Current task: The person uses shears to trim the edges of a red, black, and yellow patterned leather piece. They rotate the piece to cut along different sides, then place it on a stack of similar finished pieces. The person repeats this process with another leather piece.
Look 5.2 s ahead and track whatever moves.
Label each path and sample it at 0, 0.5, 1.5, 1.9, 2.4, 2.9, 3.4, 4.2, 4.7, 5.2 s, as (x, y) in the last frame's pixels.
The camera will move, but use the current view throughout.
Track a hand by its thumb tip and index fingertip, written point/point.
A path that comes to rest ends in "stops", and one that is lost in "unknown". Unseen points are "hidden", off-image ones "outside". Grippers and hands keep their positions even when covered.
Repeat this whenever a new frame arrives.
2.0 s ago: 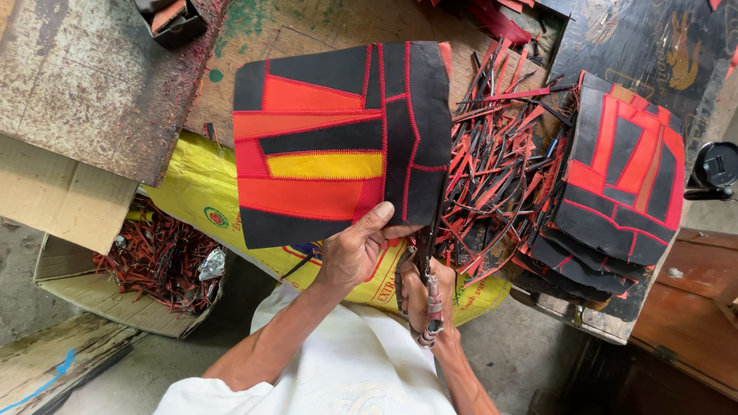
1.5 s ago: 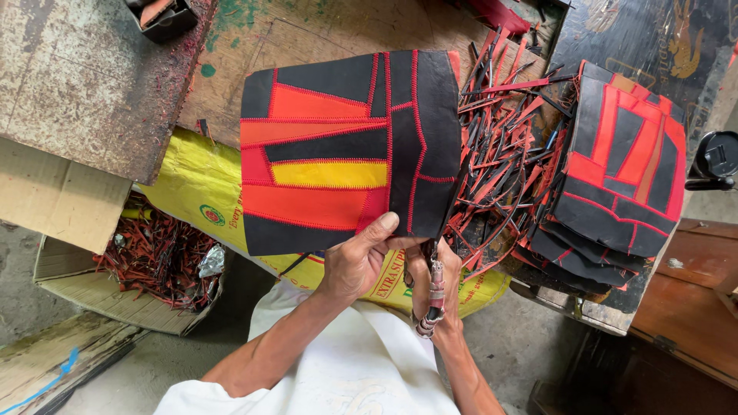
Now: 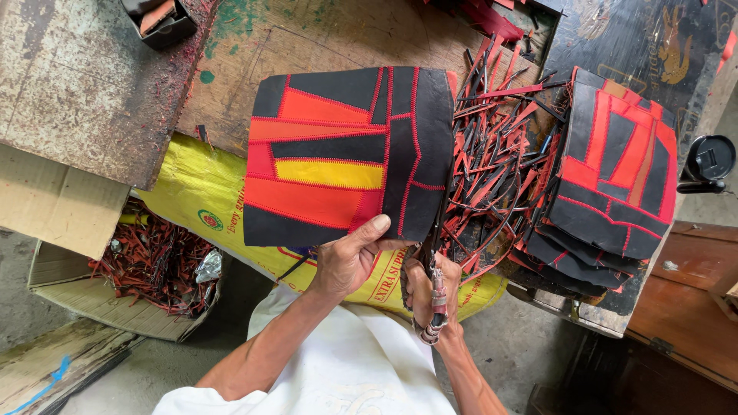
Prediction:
red, black and yellow patchwork leather piece: (352, 154) (351, 154) (362, 167) (363, 165) (367, 166) (367, 177) (367, 176) (369, 180) (367, 191) (368, 193)
large shears with cloth-wrapped handles: (431, 259) (426, 263) (442, 259) (443, 258) (443, 262) (448, 257) (449, 256) (450, 263) (456, 256) (457, 258)
left hand: (379, 218)/(393, 210) (377, 221)/(394, 217) (383, 240)/(406, 239) (381, 237)/(402, 236) (378, 236)/(389, 237) (376, 238)/(390, 225) (374, 243)/(388, 229) (367, 243)/(380, 232) (365, 256)/(378, 239) (364, 254)/(376, 238)
right hand: (413, 264)/(411, 276) (410, 264)/(408, 279) (421, 250)/(422, 263) (420, 253)/(422, 268) (426, 265)/(423, 277) (427, 256)/(425, 263) (432, 254)/(426, 263) (429, 260)/(424, 272) (436, 246)/(431, 256) (437, 253)/(430, 264)

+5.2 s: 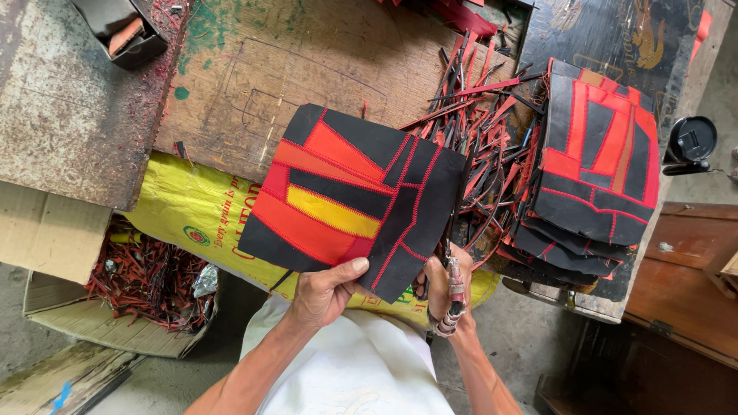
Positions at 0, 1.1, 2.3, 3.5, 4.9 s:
red, black and yellow patchwork leather piece: (356, 197) (315, 140) (334, 120) (348, 127) (358, 117)
large shears with cloth-wrapped handles: (450, 256) (439, 250) (407, 286) (413, 261) (421, 256)
left hand: (356, 258)/(367, 242) (275, 119)/(254, 54) (377, 174)/(363, 141) (393, 178)/(386, 156) (400, 179)/(395, 161)
right hand: (429, 252)/(423, 263) (420, 247)/(427, 269) (382, 308)/(391, 304) (392, 263)/(394, 271) (409, 275)/(410, 279)

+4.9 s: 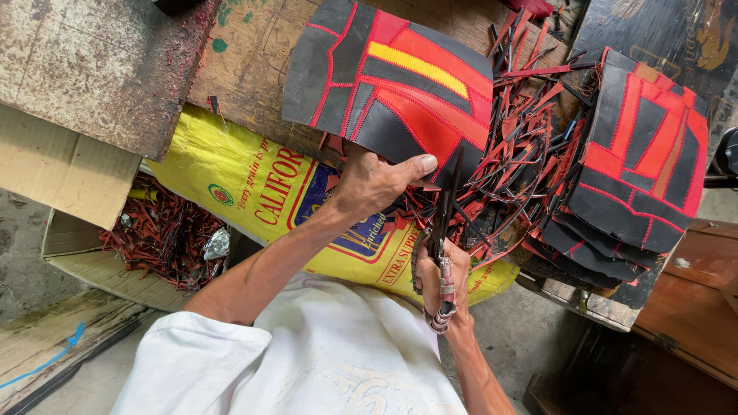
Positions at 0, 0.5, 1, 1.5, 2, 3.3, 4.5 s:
red, black and yellow patchwork leather piece: (394, 90) (403, 90) (396, 83) (395, 85) (398, 87) (382, 71) (381, 80)
large shears with cloth-wrapped handles: (438, 242) (437, 248) (432, 255) (433, 252) (434, 249) (381, 247) (379, 246)
left hand: (429, 159)/(426, 141) (434, 161)/(434, 130) (428, 149)/(428, 123) (430, 146)/(431, 117) (430, 146)/(429, 117) (354, 159)/(356, 137) (354, 171)/(354, 154)
right hand: (424, 259)/(424, 264) (424, 264)/(423, 268) (418, 268)/(418, 274) (421, 261)/(421, 267) (410, 249)/(418, 268) (357, 262)/(371, 265) (368, 263)/(370, 266)

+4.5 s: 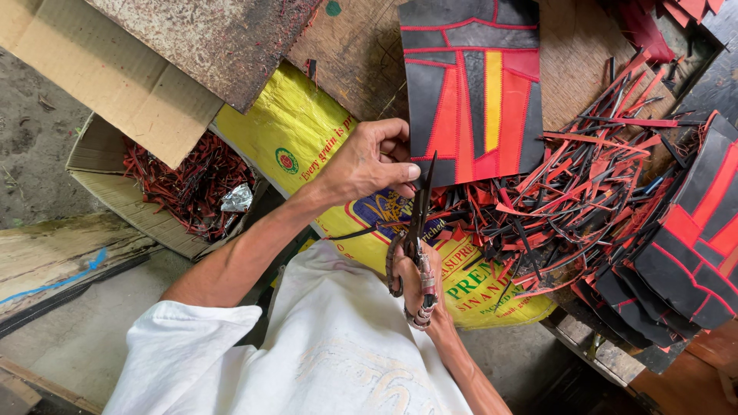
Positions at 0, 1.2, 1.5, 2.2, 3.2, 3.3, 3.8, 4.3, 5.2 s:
red, black and yellow patchwork leather piece: (473, 86) (458, 107) (467, 91) (460, 108) (462, 108) (464, 106) (464, 106) (459, 91) (443, 110)
large shears with cloth-wrapped handles: (414, 248) (420, 259) (436, 244) (430, 253) (430, 261) (429, 267) (428, 270) (459, 300) (510, 207)
left hand: (416, 170)/(420, 153) (422, 199)/(426, 183) (442, 182)/(444, 169) (439, 199)/(443, 189) (439, 196)/(441, 189) (439, 193)/(442, 185) (439, 191)/(441, 184) (426, 150)/(416, 164) (377, 132)/(400, 127)
right hand: (400, 262)/(400, 266) (406, 275)/(405, 277) (423, 260)/(421, 262) (415, 260)/(413, 268) (414, 272)/(414, 280) (415, 279)/(415, 289) (412, 273)/(414, 294) (436, 297)/(437, 320) (469, 202)/(464, 212)

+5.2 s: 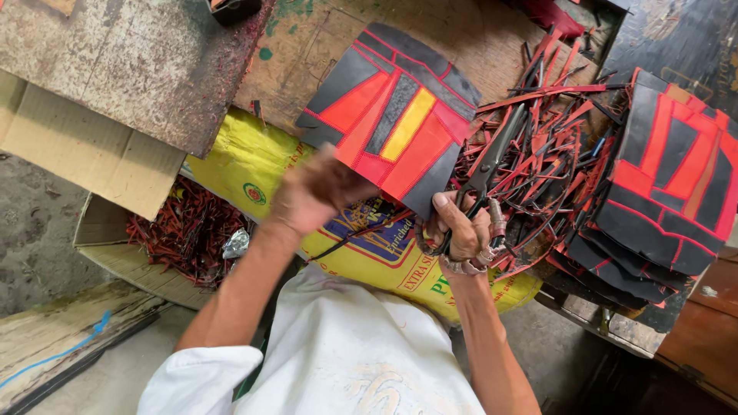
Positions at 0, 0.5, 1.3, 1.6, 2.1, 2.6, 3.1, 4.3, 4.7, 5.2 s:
red, black and yellow patchwork leather piece: (392, 118) (383, 77) (395, 90) (396, 92) (398, 96) (408, 99) (411, 100) (424, 102) (418, 95) (417, 95)
large shears with cloth-wrapped handles: (479, 194) (458, 257) (435, 240) (434, 239) (435, 240) (445, 239) (446, 243) (444, 251) (444, 259) (446, 260)
left hand: (333, 149)/(356, 141) (416, 133)/(413, 120) (432, 146)/(429, 126) (434, 147)/(429, 126) (439, 155)/(433, 140) (446, 164)/(442, 142) (446, 166)/(438, 136) (443, 171)/(438, 128) (442, 159)/(439, 123) (440, 157)/(440, 120)
right hand: (439, 198)/(438, 208) (440, 268)/(432, 271) (405, 242)/(417, 252) (404, 240)/(418, 251) (417, 240)/(415, 248) (427, 239)/(423, 242) (429, 259)/(429, 259) (428, 272)/(428, 274) (430, 276)/(432, 281) (431, 272)/(431, 281)

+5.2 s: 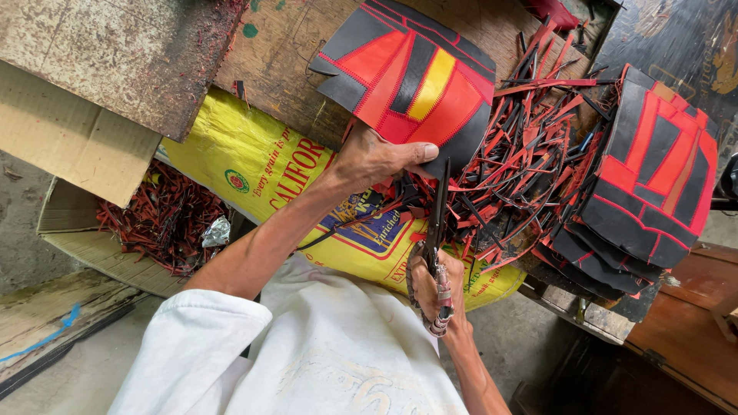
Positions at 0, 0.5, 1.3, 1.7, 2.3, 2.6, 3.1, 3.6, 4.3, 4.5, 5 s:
red, black and yellow patchwork leather piece: (409, 83) (411, 83) (411, 89) (418, 89) (394, 39) (405, 74) (403, 76) (404, 77) (405, 82) (405, 82) (404, 101)
large shears with cloth-wrapped handles: (432, 251) (430, 253) (423, 261) (409, 278) (411, 260) (390, 244) (384, 228) (387, 228) (387, 233) (388, 232) (387, 251)
left hand: (431, 148)/(432, 110) (428, 150)/(430, 108) (427, 158)/(421, 139) (422, 148)/(422, 120) (354, 119)/(356, 109) (361, 157)/(369, 144) (364, 160)/(369, 149) (366, 159)/(371, 149) (370, 168)/(358, 170) (373, 169)/(360, 170) (372, 192)/(378, 187)
right hand: (418, 263)/(418, 272) (412, 257)/(414, 272) (402, 257)/(402, 283) (388, 289)/(393, 307) (387, 270)/(398, 280) (366, 260)/(381, 259) (354, 246)/(375, 242) (359, 239)/(380, 252) (372, 248)/(377, 254) (374, 247)/(375, 250) (375, 269)/(376, 273)

